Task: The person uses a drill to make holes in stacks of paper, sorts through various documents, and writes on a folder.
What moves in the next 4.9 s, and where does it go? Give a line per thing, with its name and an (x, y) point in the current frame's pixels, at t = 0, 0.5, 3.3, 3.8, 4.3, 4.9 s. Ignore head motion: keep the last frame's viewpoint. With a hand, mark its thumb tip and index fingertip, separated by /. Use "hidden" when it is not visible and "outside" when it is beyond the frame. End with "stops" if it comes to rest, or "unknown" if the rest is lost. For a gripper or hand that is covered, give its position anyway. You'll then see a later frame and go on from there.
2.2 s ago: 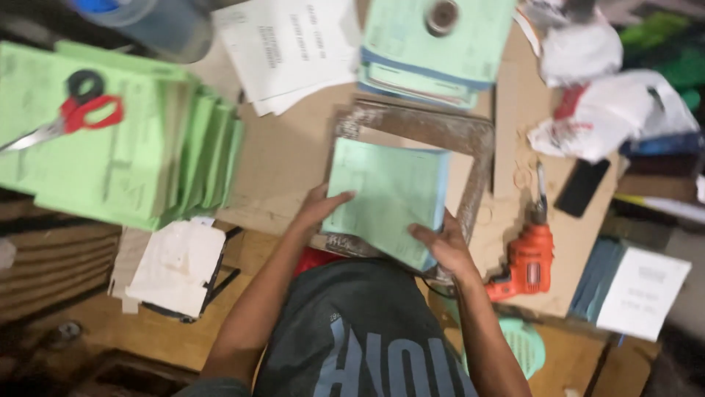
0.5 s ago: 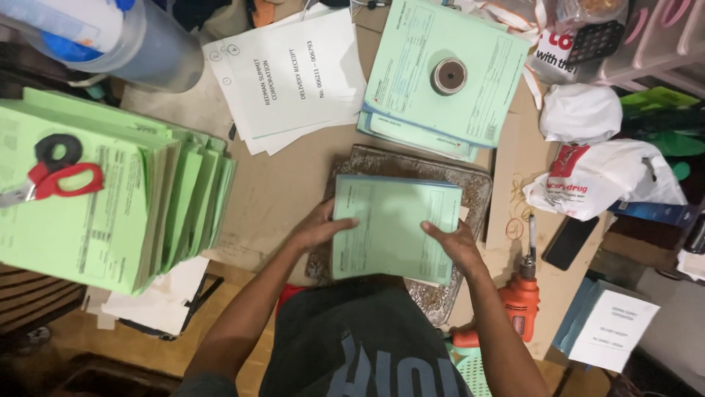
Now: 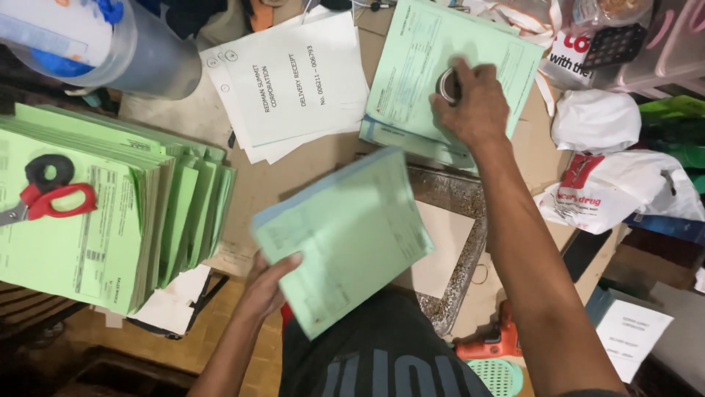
stack of green receipt forms: (344, 237) (426, 87) (421, 201) stops
round metal paperweight: (451, 86) (494, 252) hidden hidden hidden hidden
left hand: (300, 256)/(297, 232) (379, 149)/(376, 127) (267, 355)/(266, 336) (255, 353)/(254, 342) (257, 336)/(256, 322) (301, 331)/(300, 311)
right hand: (432, 96)/(462, 57) (475, 245)/(483, 252) unknown

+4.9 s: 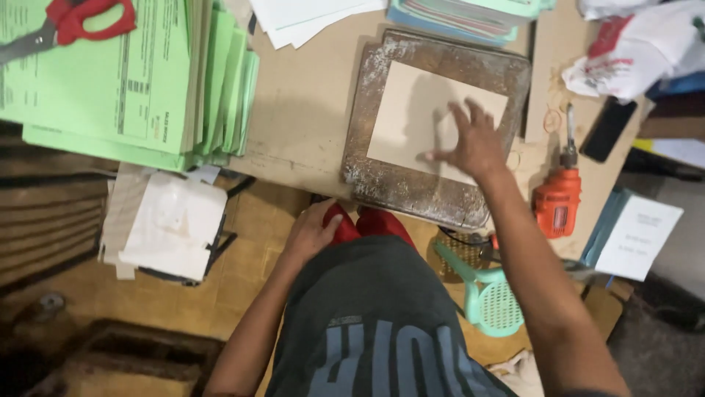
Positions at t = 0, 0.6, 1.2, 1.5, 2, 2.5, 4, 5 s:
beige cardboard sheet: (432, 119) (425, 130) (425, 131) (418, 133) (427, 129) (445, 132) (436, 207) (431, 154)
left hand: (338, 215)/(334, 203) (321, 252)/(316, 240) (304, 257)/(300, 242) (297, 270)/(291, 256) (324, 244)/(317, 234) (366, 225)/(362, 209) (335, 297)/(346, 279) (542, 237)/(548, 219)
right hand: (429, 161)/(448, 106) (442, 143)/(449, 70) (434, 165)/(454, 91) (439, 159)/(455, 83) (447, 144)/(459, 73) (497, 149)/(492, 132) (475, 223)/(493, 202) (460, 314)/(463, 310)

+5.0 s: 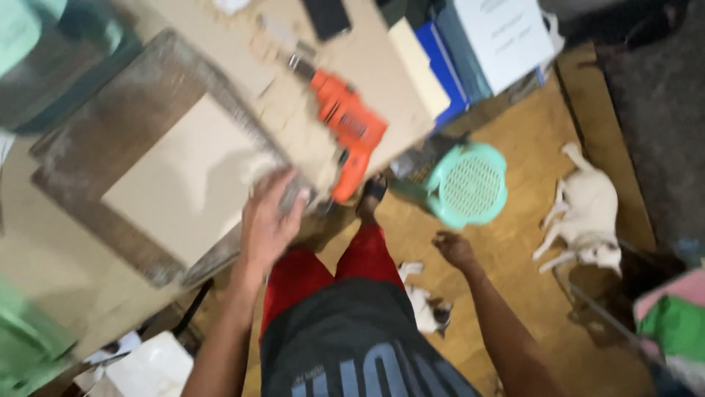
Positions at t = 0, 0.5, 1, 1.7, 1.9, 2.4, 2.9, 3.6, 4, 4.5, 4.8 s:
stack of green receipt forms with blue edge: (468, 50) (468, 50) (512, 51) (520, 43) (521, 36) (537, 27) (364, 141) (175, 182) (141, 192) (138, 193) (133, 203)
white delivery receipt cover sheet: (504, 39) (504, 39) (524, 36) (528, 30) (534, 21) (556, 15) (354, 137) (131, 194) (100, 209) (97, 201) (91, 217)
left hand: (306, 192)/(297, 169) (494, 79)/(496, 89) (504, 62)/(477, 62) (511, 64)/(493, 62) (530, 40)/(493, 58) (541, 46)/(524, 38) (319, 204)/(307, 177) (160, 230)/(157, 221) (145, 247)/(80, 213) (154, 255)/(125, 221) (152, 271)/(124, 233)
right hand: (434, 241)/(436, 233) (553, 63)/(553, 75) (539, 31)/(548, 25) (550, 37)/(548, 47) (549, 35)/(554, 27) (555, 72)/(545, 78) (395, 171)/(408, 156) (200, 233)/(186, 203) (131, 153)/(139, 162) (105, 86)/(103, 85) (132, 86)/(138, 88)

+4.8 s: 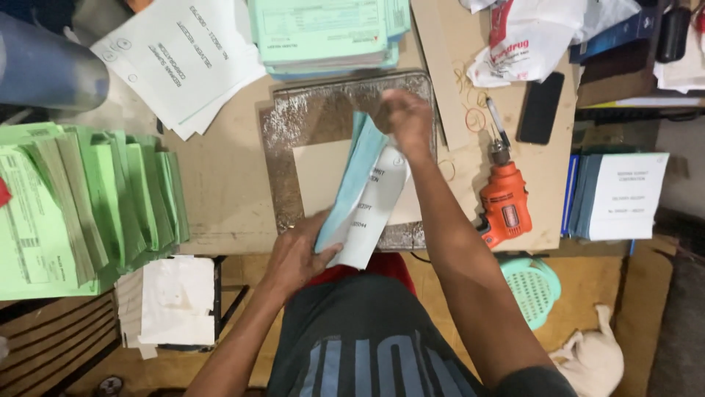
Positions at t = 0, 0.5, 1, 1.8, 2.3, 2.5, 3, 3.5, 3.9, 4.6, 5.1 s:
stack of green receipt forms with blue edge: (361, 193) (341, 186) (332, 189) (330, 195) (331, 189) (337, 187) (341, 185) (329, 184) (343, 196) (354, 174) (354, 174)
white delivery receipt cover sheet: (372, 204) (342, 186) (335, 188) (334, 193) (336, 187) (341, 185) (342, 184) (327, 185) (344, 199) (361, 174) (361, 174)
gray pen with black grip: (497, 121) (497, 121) (497, 121) (497, 121) (497, 121) (497, 121) (497, 121) (502, 116) (563, 139) (365, 243) (364, 237)
left hand: (342, 249)/(336, 209) (305, 221)/(289, 201) (303, 226)/(296, 224) (305, 203)/(268, 185) (287, 186)/(242, 157) (302, 192)/(277, 146) (309, 189)/(285, 148) (291, 206)/(281, 191) (332, 233)/(323, 234) (311, 203)/(293, 181) (329, 203)/(320, 176)
right hand: (385, 99)/(382, 100) (466, 186)/(462, 184) (422, 155)/(423, 144) (373, 187)/(395, 169) (385, 186)/(400, 166) (393, 192)/(407, 184) (518, 185)/(511, 192) (513, 139)/(513, 130) (531, 147)/(543, 156) (347, 238)/(344, 232) (347, 232)/(346, 229)

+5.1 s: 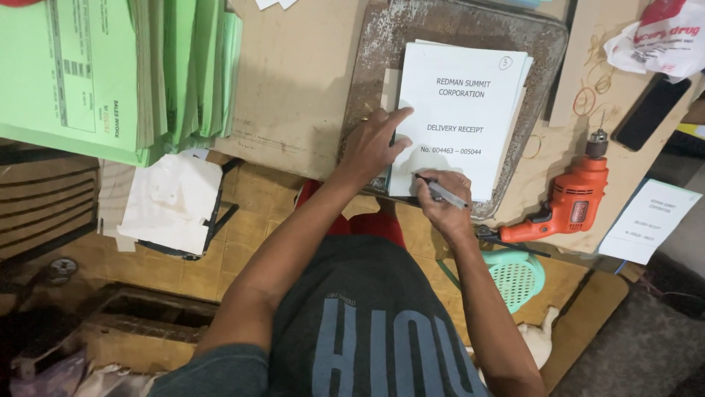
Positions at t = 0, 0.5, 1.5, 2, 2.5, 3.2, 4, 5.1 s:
white delivery receipt cover sheet: (456, 121) (456, 121) (456, 126) (460, 147) (460, 134) (457, 157) (446, 158) (448, 159)
gray pen with black grip: (442, 192) (485, 195) (489, 251) (491, 252) (493, 249) (516, 195) (483, 128) (478, 136)
left hand: (409, 144)/(411, 109) (411, 114)/(405, 58) (423, 71)/(415, 53) (435, 128)/(454, 115) (429, 102)/(440, 100) (434, 125)/(444, 125) (429, 134)/(445, 128) (421, 142)/(445, 131)
right hand: (419, 181)/(419, 177) (459, 182)/(459, 180) (471, 236)/(471, 234) (470, 237)/(473, 234) (475, 233)/(478, 229) (491, 198)/(485, 190) (465, 132)/(455, 151) (454, 135)/(451, 154)

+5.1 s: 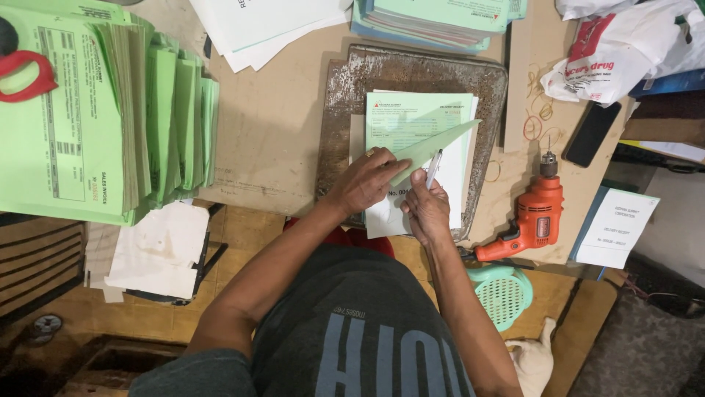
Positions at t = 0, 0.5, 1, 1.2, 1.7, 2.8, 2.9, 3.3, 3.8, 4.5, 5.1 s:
white delivery receipt cover sheet: (408, 193) (431, 186) (452, 191) (429, 186) (432, 177) (232, 35) (237, 30) stops
gray pen with black grip: (433, 170) (484, 238) (534, 190) (515, 166) (510, 164) (505, 252) (499, 260) (477, 269) (433, 152) (410, 120) (410, 118)
left hand: (388, 176)/(408, 164) (394, 156)/(401, 148) (398, 153)/(405, 149) (399, 149)/(405, 143) (383, 135)/(390, 128) (245, 74)/(246, 66) (248, 64)/(251, 58) (281, 70)/(273, 73) (376, 161)/(362, 142) (381, 159)/(372, 141) (379, 159)/(370, 141)
right hand: (415, 168)/(414, 185) (451, 251)/(450, 252) (492, 185)/(513, 188) (482, 160)/(493, 166) (500, 164)/(503, 165) (487, 252)/(490, 244) (482, 259)/(481, 261) (487, 248)/(465, 251) (402, 145)/(398, 138) (376, 129)/(374, 129) (378, 127)/(375, 130)

